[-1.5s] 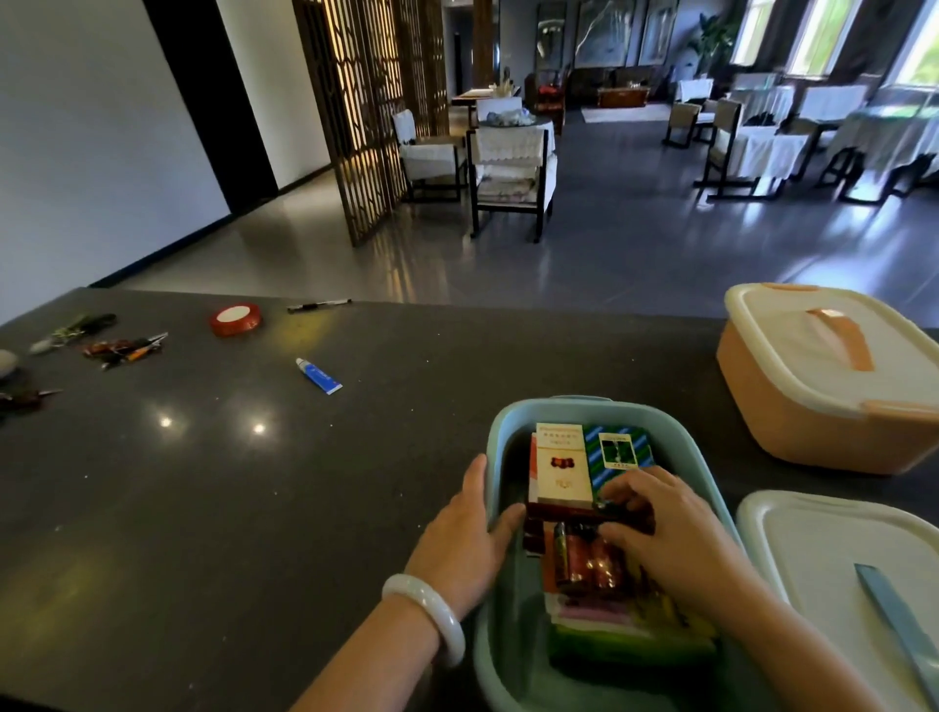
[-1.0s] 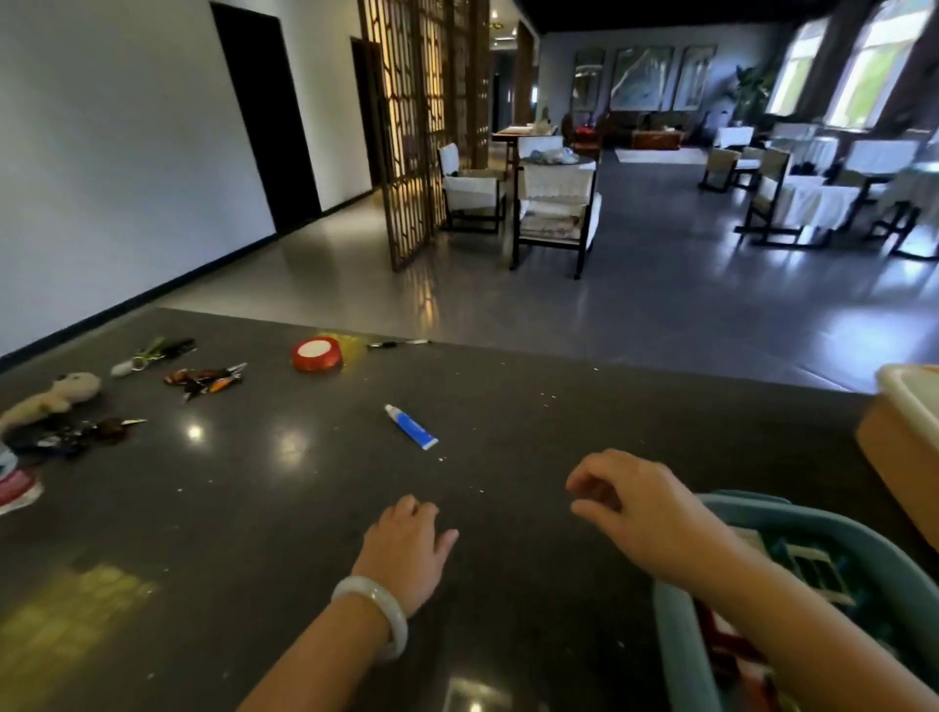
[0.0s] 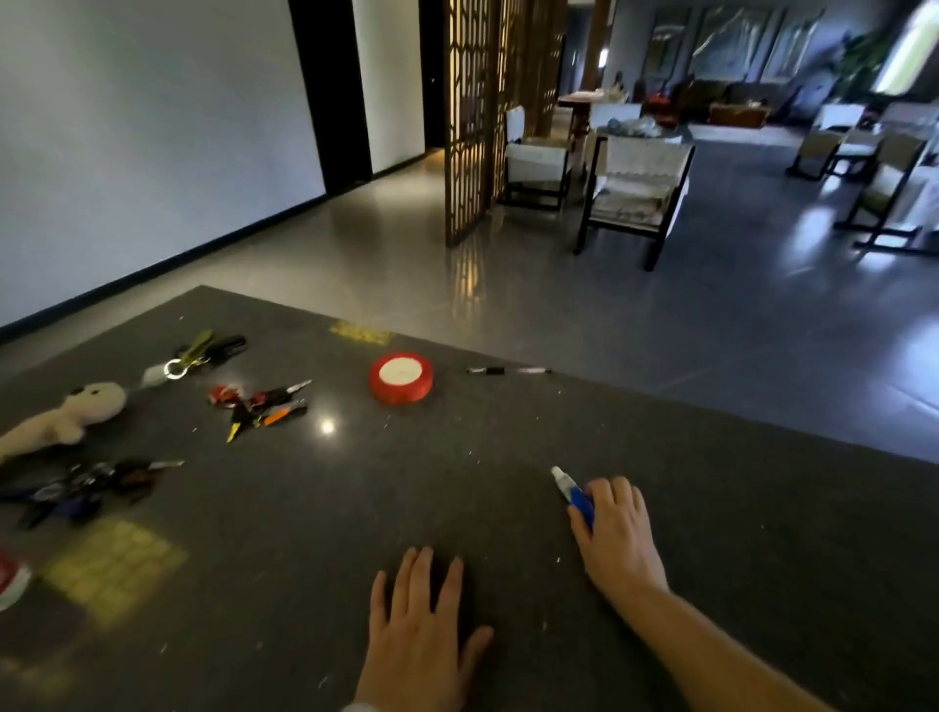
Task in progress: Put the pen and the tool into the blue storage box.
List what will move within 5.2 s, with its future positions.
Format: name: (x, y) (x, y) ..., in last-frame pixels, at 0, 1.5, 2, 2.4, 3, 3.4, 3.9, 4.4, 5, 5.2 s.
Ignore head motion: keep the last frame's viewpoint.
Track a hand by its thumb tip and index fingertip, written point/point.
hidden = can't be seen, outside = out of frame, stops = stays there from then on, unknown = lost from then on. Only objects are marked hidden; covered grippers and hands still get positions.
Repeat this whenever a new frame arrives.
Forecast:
blue glue tube with white cap: (577, 496) (586, 497) (651, 594) outside outside outside outside outside outside outside
black and clear pen: (509, 370) (521, 557) (537, 665) outside outside outside outside outside outside outside
left hand: (495, 622)/(462, 545) (508, 568)/(514, 554) (514, 695)/(520, 675) outside outside outside outside outside outside outside
right hand: (568, 506)/(576, 485) (579, 508)/(592, 489) (649, 623)/(657, 597) outside outside outside outside outside outside outside

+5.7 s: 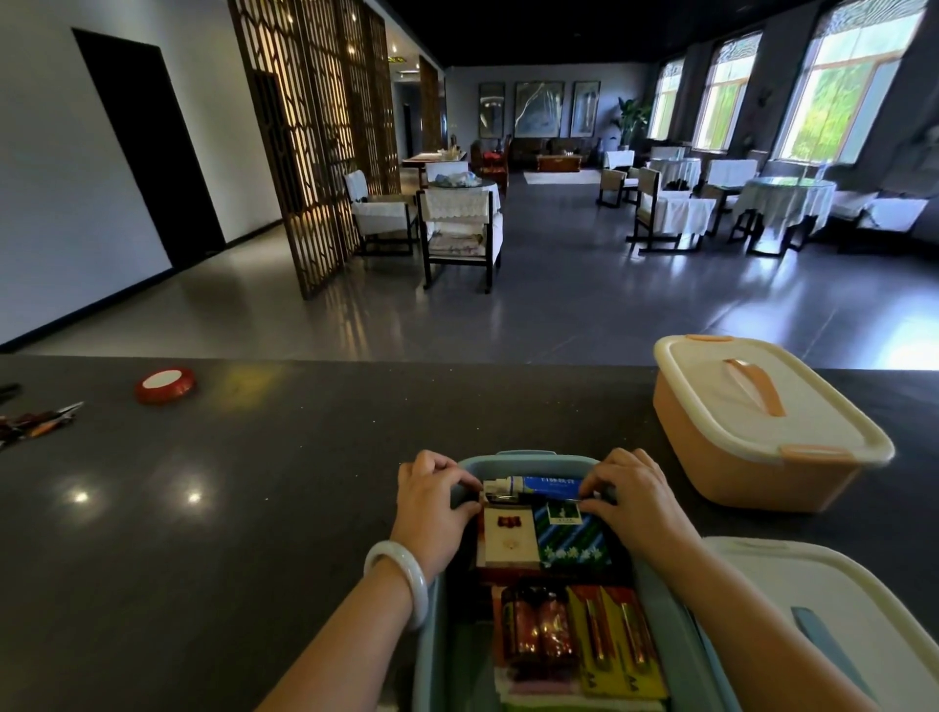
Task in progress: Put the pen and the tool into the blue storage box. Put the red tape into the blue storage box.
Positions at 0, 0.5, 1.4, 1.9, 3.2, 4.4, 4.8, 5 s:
black and clear pen: (528, 501) (529, 499) hidden hidden hidden (564, 500) stops
red tape roll: (164, 385) (164, 385) (164, 385) (164, 385) (209, 496) (412, 576) (484, 562) (501, 556)
left hand: (483, 501)/(485, 484) (487, 502)/(485, 486) (169, 512)/(165, 483) (113, 484)/(98, 457) (119, 494)/(106, 465) (374, 553)/(395, 546) (446, 561)/(442, 532) (463, 562)/(458, 532)
right hand: (576, 506)/(579, 497) (578, 505)/(579, 495) (267, 492)/(263, 470) (161, 468)/(185, 443) (177, 535)/(201, 470) (367, 649)/(406, 499) (500, 615)/(551, 523) (512, 579)/(530, 553)

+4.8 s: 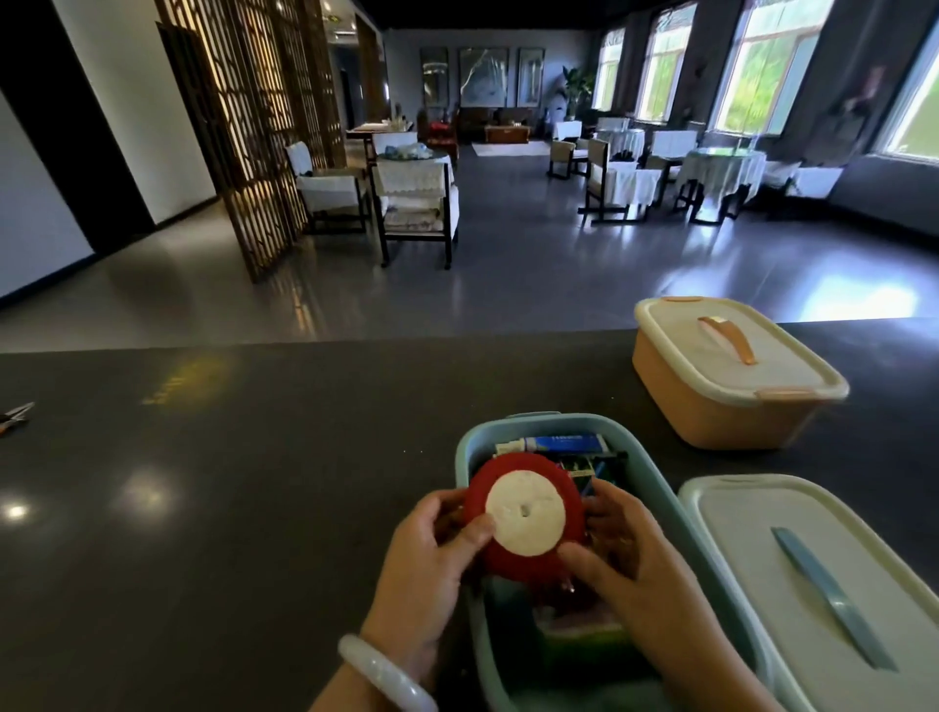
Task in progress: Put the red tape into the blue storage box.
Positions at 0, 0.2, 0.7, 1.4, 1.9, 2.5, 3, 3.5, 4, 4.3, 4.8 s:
red tape roll: (524, 514) (540, 507) (552, 516) (510, 560) (496, 562) (495, 560) (496, 560) (500, 563) (501, 569) (502, 581) (502, 581)
left hand: (494, 516)/(479, 491) (511, 514)/(495, 489) (475, 515)/(465, 489) (473, 521)/(468, 497) (473, 521)/(465, 494) (474, 521)/(467, 494) (474, 522)/(466, 496) (473, 523)/(466, 498) (476, 517)/(463, 494) (409, 534)/(396, 502) (14, 667)/outside
right hand: (553, 557)/(582, 473) (559, 524)/(564, 501) (560, 534)/(582, 510) (490, 585)/(506, 558) (494, 599)/(488, 588) (496, 596)/(490, 573) (493, 599)/(492, 570) (497, 594)/(499, 556) (508, 554)/(511, 515) (427, 507)/(419, 480) (143, 589)/(112, 562)

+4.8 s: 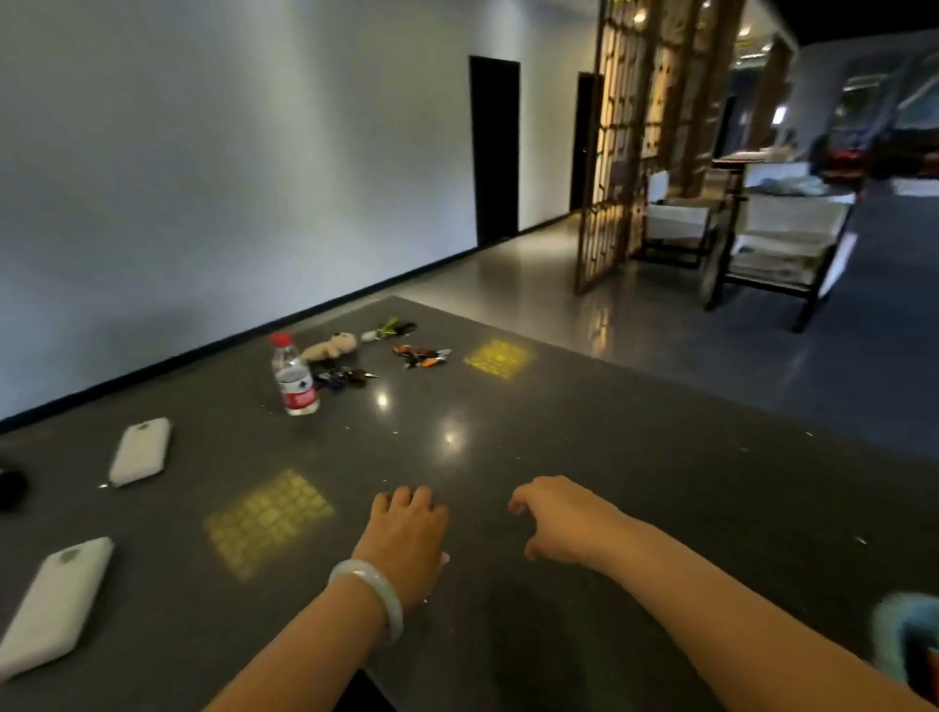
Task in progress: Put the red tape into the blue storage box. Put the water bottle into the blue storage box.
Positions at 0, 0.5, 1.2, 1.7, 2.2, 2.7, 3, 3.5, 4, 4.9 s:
water bottle with red cap: (293, 377) (293, 377) (287, 372) (313, 397) (466, 443) (829, 605) outside outside outside outside
left hand: (449, 543)/(445, 506) (297, 497)/(283, 450) (304, 501)/(285, 457) (306, 498)/(284, 455) (424, 456)/(416, 424) (795, 579)/(800, 482) outside outside outside outside
right hand: (531, 545)/(512, 508) (338, 476)/(340, 441) (270, 392)/(301, 371) (304, 413)/(319, 393) (450, 460)/(467, 429) (772, 648)/(793, 568) outside outside outside outside

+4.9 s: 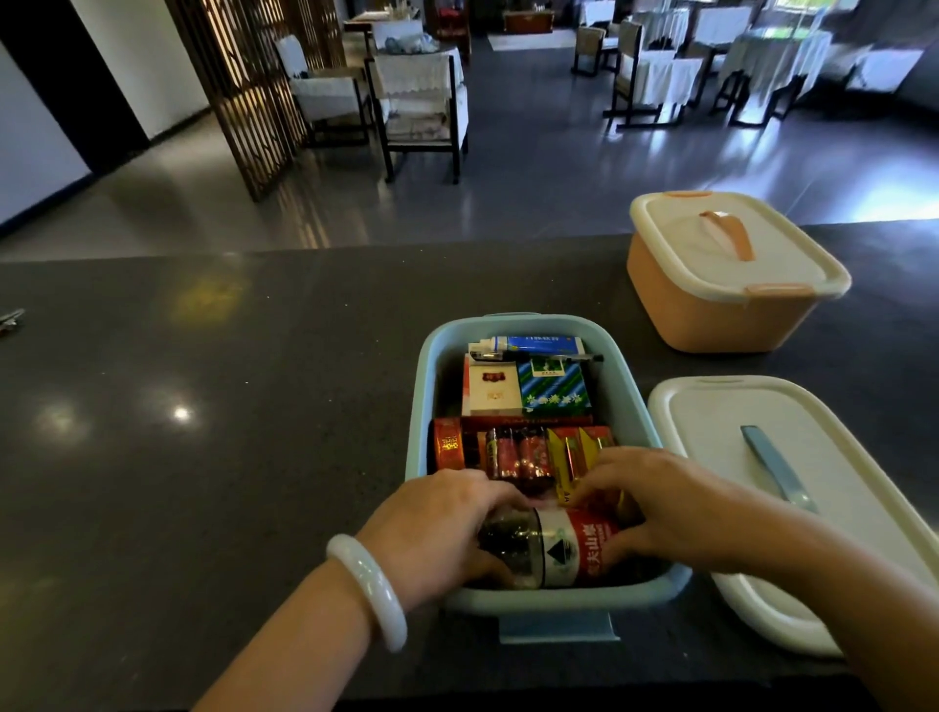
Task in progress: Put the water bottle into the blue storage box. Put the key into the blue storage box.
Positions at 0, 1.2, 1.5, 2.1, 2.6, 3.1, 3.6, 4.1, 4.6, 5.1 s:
key bunch with red and orange charm: (9, 320) (9, 320) (9, 320) (9, 320) (9, 320) (9, 320) (9, 320) outside outside outside
left hand: (521, 565)/(540, 500) (500, 537)/(522, 510) (504, 539)/(524, 510) (458, 478)/(478, 453) (89, 471)/(96, 433) outside outside outside outside outside
right hand: (586, 552)/(558, 507) (563, 542)/(544, 498) (561, 541)/(544, 498) (525, 472)/(514, 459) (200, 404)/(199, 394) outside outside outside outside outside

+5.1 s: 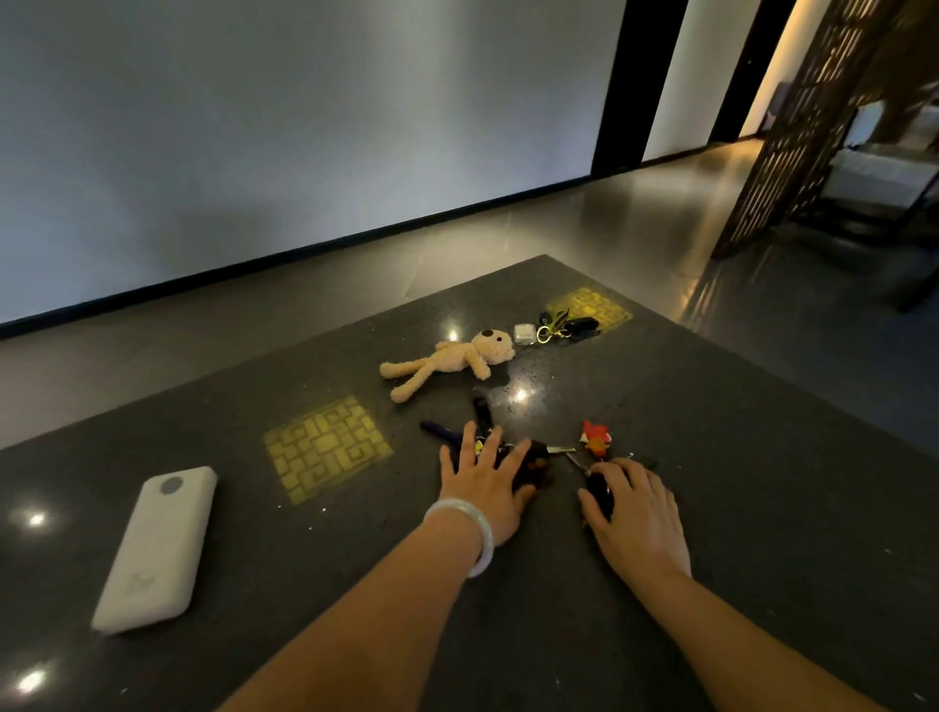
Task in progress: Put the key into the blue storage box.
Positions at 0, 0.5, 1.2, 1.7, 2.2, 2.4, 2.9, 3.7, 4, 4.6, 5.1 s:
key bunch with red and orange charm: (597, 465) (676, 655) hidden hidden hidden hidden hidden hidden hidden hidden hidden
dark key bunch with blue strap: (491, 452) (558, 646) hidden hidden hidden hidden hidden hidden hidden hidden hidden
left hand: (529, 483)/(524, 434) (552, 703)/(576, 623) unknown
right hand: (581, 491)/(595, 461) outside/(674, 647) unknown

